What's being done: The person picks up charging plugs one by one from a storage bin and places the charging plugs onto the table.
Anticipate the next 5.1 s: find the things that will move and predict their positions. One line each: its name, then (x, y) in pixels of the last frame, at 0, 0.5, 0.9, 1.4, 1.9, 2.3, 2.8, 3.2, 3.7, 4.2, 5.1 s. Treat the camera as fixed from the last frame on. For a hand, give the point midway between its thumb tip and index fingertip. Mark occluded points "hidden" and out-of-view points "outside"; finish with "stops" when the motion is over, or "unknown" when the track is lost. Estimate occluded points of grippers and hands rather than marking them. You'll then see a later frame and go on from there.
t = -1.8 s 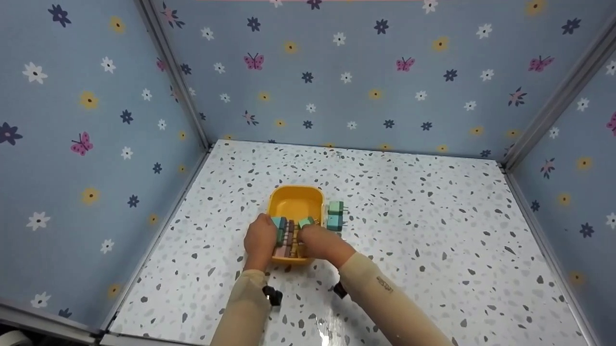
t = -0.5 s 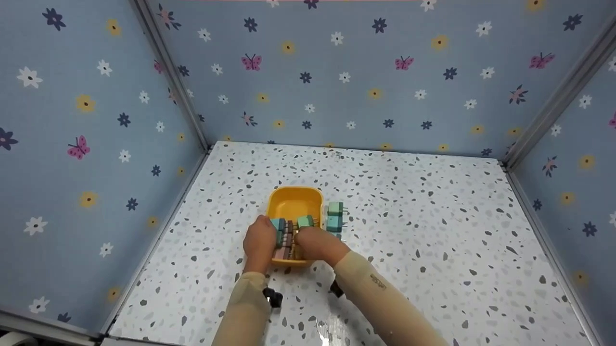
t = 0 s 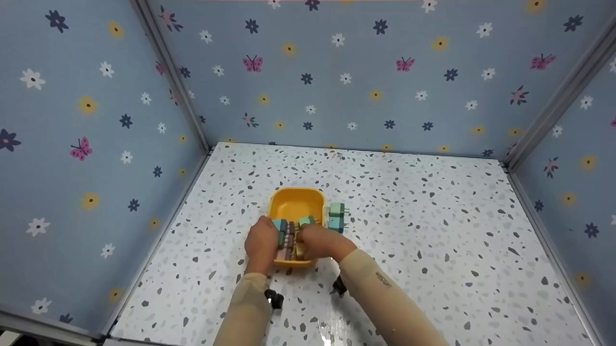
yellow charging plug: (300, 249) (302, 244) (306, 236) (320, 224) (333, 221) (343, 221) (352, 224) (353, 226) (353, 226) (354, 226) hidden
right hand: (297, 248) (297, 241) (299, 234) (314, 220) (326, 219) (340, 218) (350, 222) (351, 224) (350, 224) (348, 220) (330, 211)

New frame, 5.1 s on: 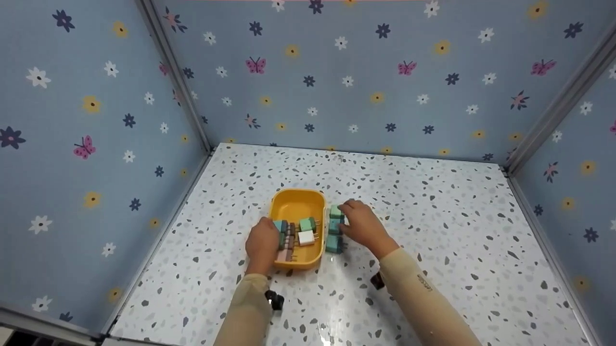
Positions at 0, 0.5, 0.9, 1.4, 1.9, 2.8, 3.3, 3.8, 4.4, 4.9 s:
right hand: (331, 212) (318, 215) (305, 221) (297, 231) stops

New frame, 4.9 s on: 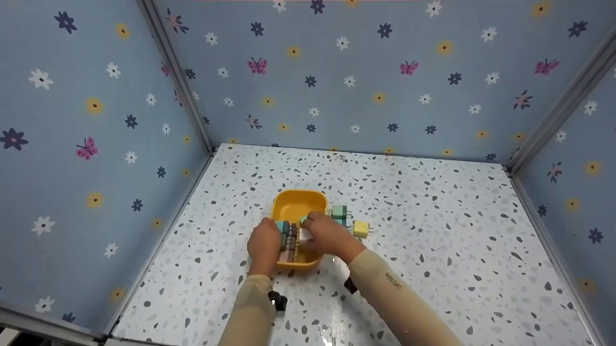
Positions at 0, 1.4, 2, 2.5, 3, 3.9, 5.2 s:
white charging plug: (305, 235) (333, 223) (349, 219) (357, 218) hidden hidden hidden
right hand: (296, 234) (325, 214) (343, 210) (351, 208) (352, 205) (350, 211) (347, 205)

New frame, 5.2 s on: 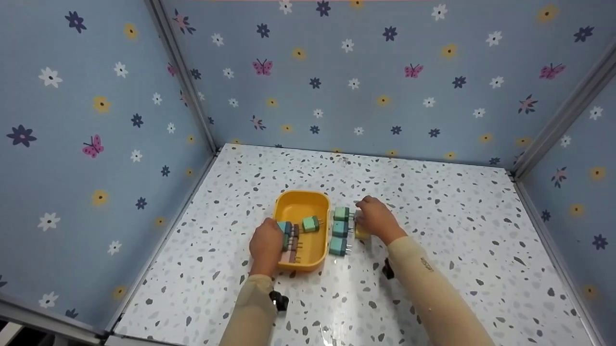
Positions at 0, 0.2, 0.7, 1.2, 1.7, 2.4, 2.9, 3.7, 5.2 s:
right hand: (349, 207) (346, 207) (331, 206) (311, 209) (299, 214) (299, 212) (301, 217) (302, 218) (302, 208)

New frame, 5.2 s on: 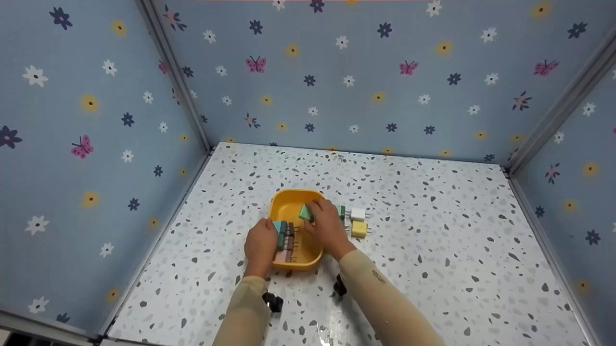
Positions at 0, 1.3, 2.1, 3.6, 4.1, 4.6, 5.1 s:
green charging plug: (307, 212) (336, 228) (351, 235) (357, 246) stops
right hand: (298, 207) (324, 222) (343, 232) (344, 239) stops

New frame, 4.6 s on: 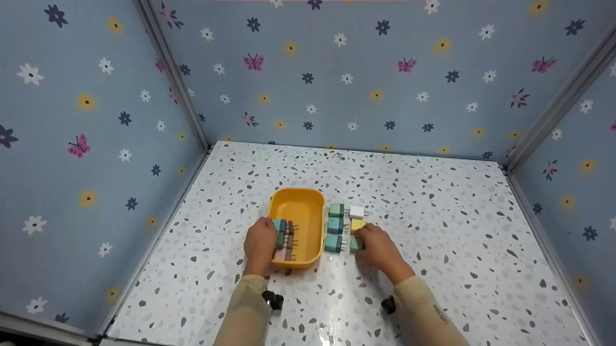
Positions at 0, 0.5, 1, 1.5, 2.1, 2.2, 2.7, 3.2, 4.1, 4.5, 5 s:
right hand: (345, 238) (346, 236) (332, 225) (314, 226) (291, 231) (288, 233) (274, 236) (272, 235) (271, 236) (269, 236) (275, 236)

